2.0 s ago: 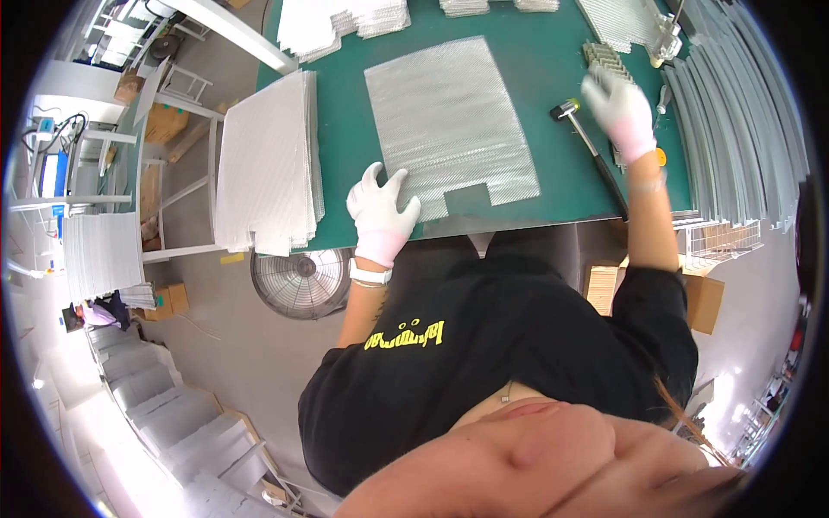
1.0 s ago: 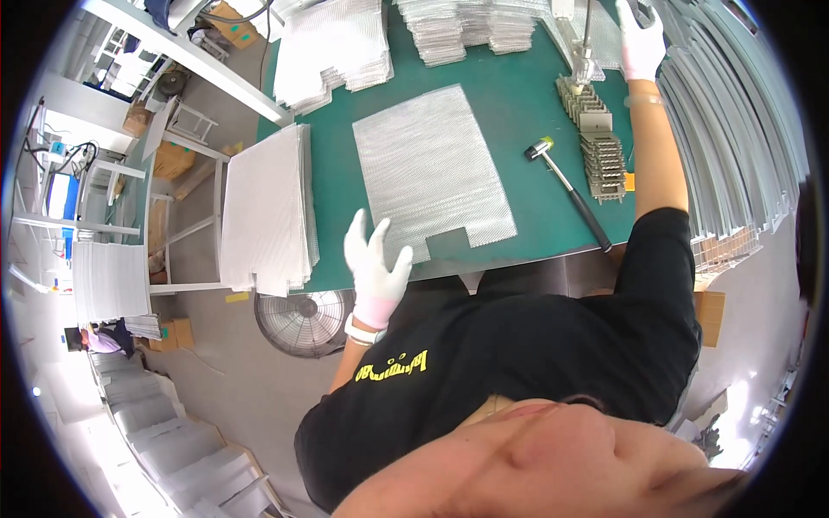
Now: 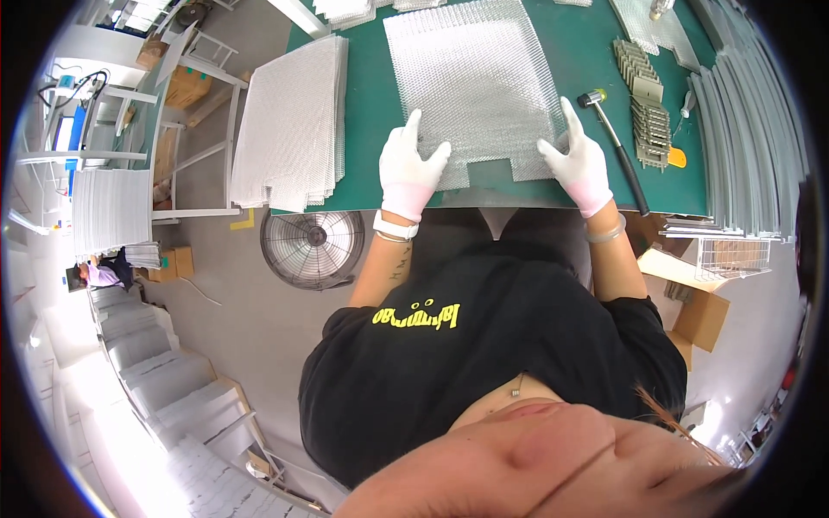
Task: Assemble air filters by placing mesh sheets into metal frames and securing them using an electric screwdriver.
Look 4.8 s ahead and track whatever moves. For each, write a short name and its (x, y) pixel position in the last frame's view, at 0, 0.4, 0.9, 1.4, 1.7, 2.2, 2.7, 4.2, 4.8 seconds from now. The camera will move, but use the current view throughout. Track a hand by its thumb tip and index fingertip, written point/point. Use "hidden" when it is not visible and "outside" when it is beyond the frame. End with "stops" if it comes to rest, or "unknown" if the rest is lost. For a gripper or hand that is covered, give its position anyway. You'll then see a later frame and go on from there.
notched metal mesh sheet: (474, 88) (476, 102) (472, 105) (483, 121) (483, 126) (484, 127) (482, 135) (480, 137) (489, 132)
olive-gray plastic latch: (648, 89) (648, 89) (648, 89) (647, 84) (645, 82) (502, 237) (498, 223) (492, 222) (513, 223)
left hand: (446, 148)/(416, 113) (448, 154)/(421, 122) (439, 151)/(417, 112) (472, 213)/(468, 179) (482, 237)/(486, 231) (464, 200)/(476, 202) (467, 212)/(476, 212) (478, 216)/(491, 216) (520, 192)/(532, 155)
right hand: (540, 144)/(565, 99) (539, 151)/(552, 114) (584, 100)/(588, 85) (647, 90)/(647, 71) (652, 91)/(654, 77) (515, 232)/(505, 224) (507, 217)/(501, 215) (526, 209)/(517, 213) (531, 212)/(513, 210)

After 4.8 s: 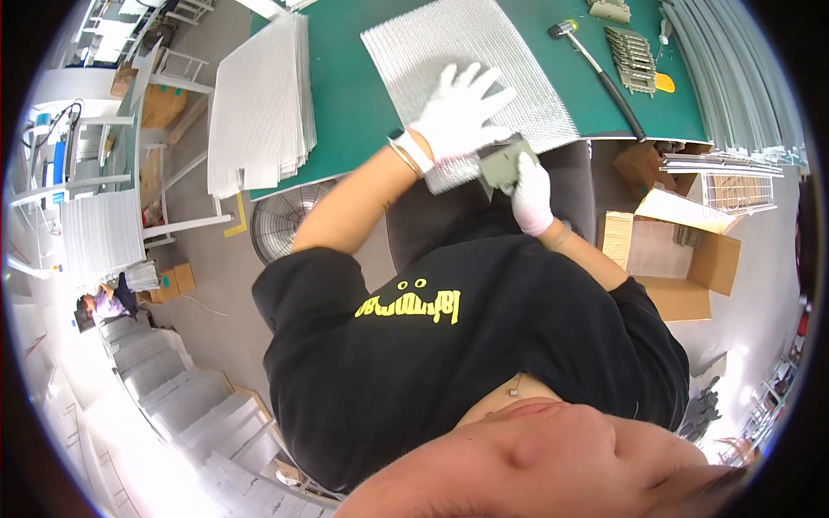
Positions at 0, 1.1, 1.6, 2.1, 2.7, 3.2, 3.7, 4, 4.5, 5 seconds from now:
notched metal mesh sheet: (464, 78) (475, 89) (469, 40) (469, 40) (469, 40) (469, 40) (469, 40) (473, 64) (462, 13) (464, 26)
olive-gray plastic latch: (504, 166) (525, 171) (471, 98) (471, 98) (471, 98) (471, 98) (471, 98) (454, 128) (458, 66) (470, 78)
bendable metal frame strip: hidden hidden (713, 168) (708, 183) (562, 167) (603, 191) (558, 172) (561, 194) (558, 196) (571, 195)
left hand: (507, 136)/(513, 96) (514, 147)/(523, 115) (524, 186)/(544, 159) (538, 222)/(545, 203) (256, 160)/(281, 123) (299, 121)/(365, 137) (470, 152)/(469, 137) (517, 127)/(537, 124) (543, 70)/(545, 63) (544, 80)/(553, 74)
right hand: (522, 158)/(503, 159) (510, 159)/(499, 162) (668, 170)/(667, 173) (665, 184)/(659, 184) (732, 183)/(724, 167) (652, 28)/(631, 29) (551, 42)/(538, 50) (555, 118)/(556, 93) (559, 126)/(552, 95) (544, 73)/(537, 57)

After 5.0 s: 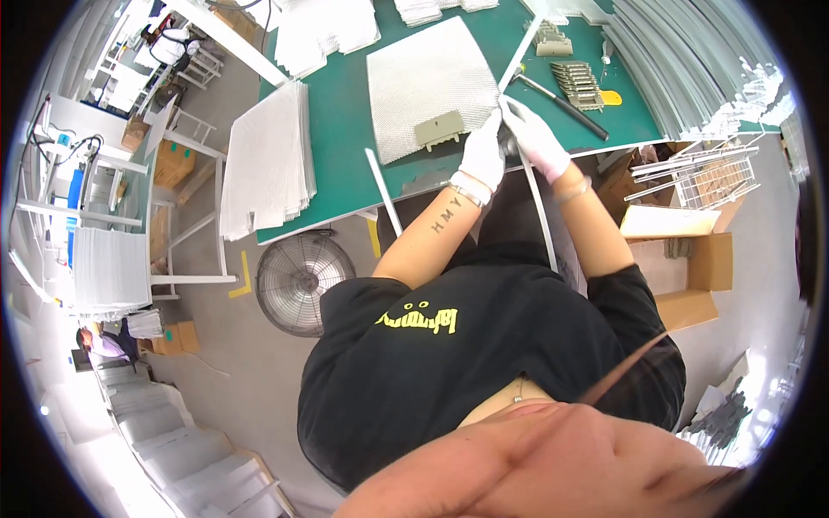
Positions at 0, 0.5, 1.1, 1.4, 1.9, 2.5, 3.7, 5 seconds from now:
notched metal mesh sheet: (431, 85) (430, 88) (423, 46) (341, 61) outside (403, 21) (422, 84) (425, 81)
olive-gray plastic latch: (439, 128) (444, 125) (452, 127) (403, 167) (412, 33) (423, 90) (429, 130) (431, 118)
bendable metal frame strip: (541, 218) (543, 206) (545, 194) (521, 192) (436, 142) (434, 139) (431, 131) (435, 121)
left hand: (501, 120)/(508, 113) (373, 134)/(385, 121) (362, 158)/(327, 129) (314, 221)/(305, 198) (324, 66)/(314, 66) (328, 92)/(320, 84) (312, 84)/(305, 76) (323, 86)/(321, 84)
right hand: (500, 113)/(495, 102) (497, 106)/(498, 108) (530, 106)/(524, 106) (497, 114)/(483, 65) (502, 15)/(505, 3) (497, 20)/(498, 16) outside (518, 13)/outside

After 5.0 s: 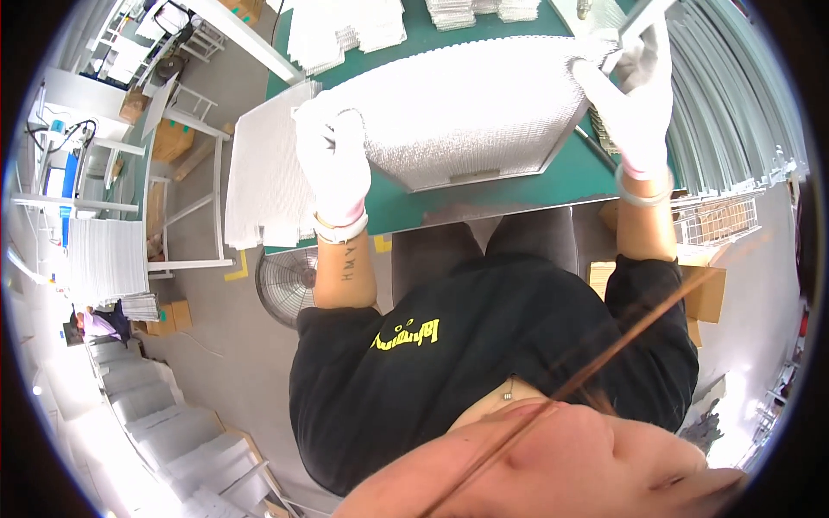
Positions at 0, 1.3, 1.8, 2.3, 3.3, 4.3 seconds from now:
notched metal mesh sheet: (464, 114) (460, 122) (446, 121) (475, 109) (467, 108) (469, 118)
olive-gray plastic latch: (474, 175) (458, 189) (454, 191) (475, 177) (463, 175) (455, 187)
bendable metal frame strip: (479, 181) (492, 190) (485, 193) (508, 176) (480, 180) (531, 158)
yellow plastic scraper: (642, 144) (642, 144) (642, 144) (642, 144) (524, 182) hidden
left hand: (351, 111)/(349, 110) (368, 74)/(318, 64) (341, 83)/(314, 62) (322, 96)/(311, 73) (324, 65)/(304, 39) (352, 67)/(335, 37)
right hand: (584, 67)/(638, 5) (496, 62)/(441, 35) (502, 62)/(447, 39) (643, 42)/(628, 6) (549, 189)/(543, 175) (439, 197)/(437, 193)

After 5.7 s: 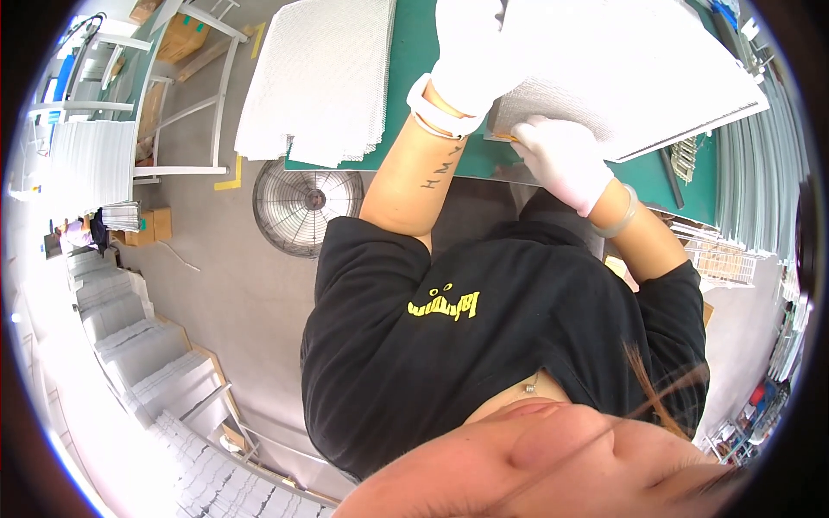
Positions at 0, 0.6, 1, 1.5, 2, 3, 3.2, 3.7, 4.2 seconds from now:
notched metal mesh sheet: (609, 75) (619, 78) (623, 88) (640, 149) (595, 100) (532, 36) (536, 33) (527, 35) (528, 40)
olive-gray plastic latch: hidden hidden hidden hidden hidden (466, 25) (464, 13) (450, 14) (442, 18)
bendable metal frame strip: (661, 141) (669, 145) (686, 154) (655, 121) (595, 116) (552, 10) outside outside (544, 2)
yellow plastic scraper: (506, 136) (542, 144) (568, 151) (723, 157) stops
black-handled mallet: (667, 168) (667, 168) (667, 168) (667, 168) (663, 139) (715, 182) (733, 177) (755, 155) hidden
left hand: outside outside outside (472, 85)/(483, 21) (655, 85)/(695, 101) (645, 74)/(636, 68) (654, 82)/(653, 69) (650, 85)/(655, 60) (655, 89)/(648, 62)
right hand: (520, 146)/(527, 145) (507, 145)/(512, 144) (572, 161)/(573, 152) (724, 177)/(732, 174) (645, 140)/(651, 140) (690, 168)/(681, 139) (703, 165)/(704, 136) (739, 167)/(747, 126) unknown

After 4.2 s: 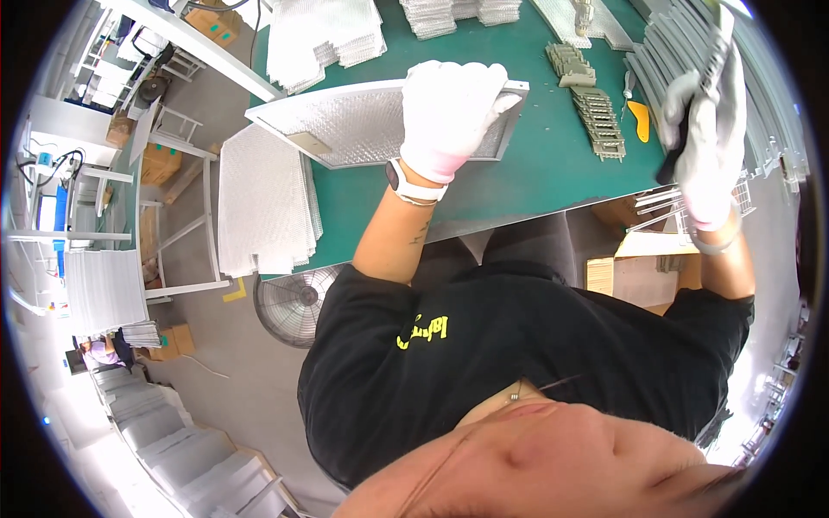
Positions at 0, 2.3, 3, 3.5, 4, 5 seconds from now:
notched metal mesh sheet: (382, 124) (393, 86) (371, 96) (382, 92) (433, 210) (547, 261)
olive-gray plastic latch: (310, 142) (327, 85) (324, 87) (325, 93) (387, 150) hidden
bendable metal frame strip: (382, 84) (389, 48) (350, 122) (370, 52) (482, 173) (551, 243)
black-handled mallet: (706, 84) (559, 136) stops
electric screwdriver with screw feeder: (583, 13) outside (438, 22) (487, 17) (496, 43) (504, 127)
left hand: (515, 100)/(496, 78) (534, 80)/(528, 71) (536, 93)/(518, 80) (525, 95)/(513, 87) (429, 299)/(427, 293) (515, 247)/(517, 213)
right hand: (679, 100)/(674, 36) outside outside outside unknown

